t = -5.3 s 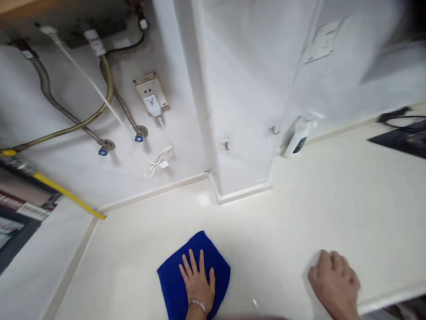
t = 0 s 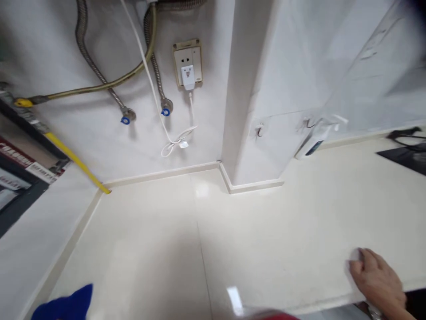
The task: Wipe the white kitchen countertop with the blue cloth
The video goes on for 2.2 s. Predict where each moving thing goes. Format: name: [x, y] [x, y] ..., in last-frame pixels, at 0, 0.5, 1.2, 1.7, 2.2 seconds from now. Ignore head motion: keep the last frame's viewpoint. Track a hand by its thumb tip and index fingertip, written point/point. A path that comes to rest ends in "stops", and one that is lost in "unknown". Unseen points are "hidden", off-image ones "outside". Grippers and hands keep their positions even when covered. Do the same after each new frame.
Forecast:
blue cloth: hidden hidden [245, 239] [294, 240] [300, 232]

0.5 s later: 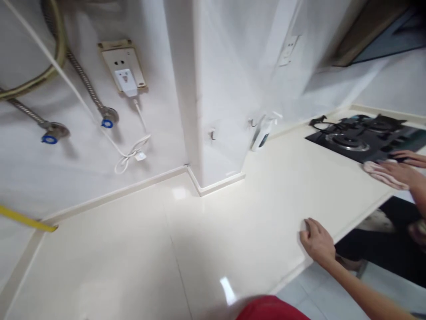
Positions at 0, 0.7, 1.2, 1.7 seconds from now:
blue cloth: hidden [220, 242] [260, 230] [264, 221]
right hand: [304, 230]/[305, 218] [308, 227]/[306, 215] [310, 226]/[306, 215] [323, 213]/[312, 208]

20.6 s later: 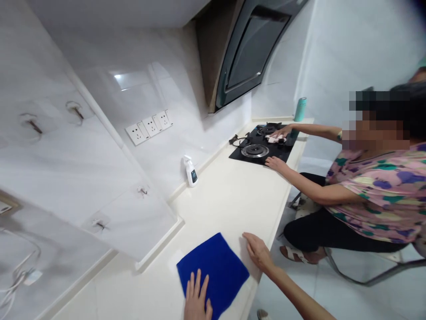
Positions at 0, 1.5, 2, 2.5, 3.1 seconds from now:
blue cloth: [213, 273] [220, 253] [257, 217] [249, 237] [227, 290]
right hand: [248, 244]/[241, 235] [217, 259]/[211, 240] [254, 216]/[255, 204] [242, 234]/[241, 219] [219, 285]/[212, 261]

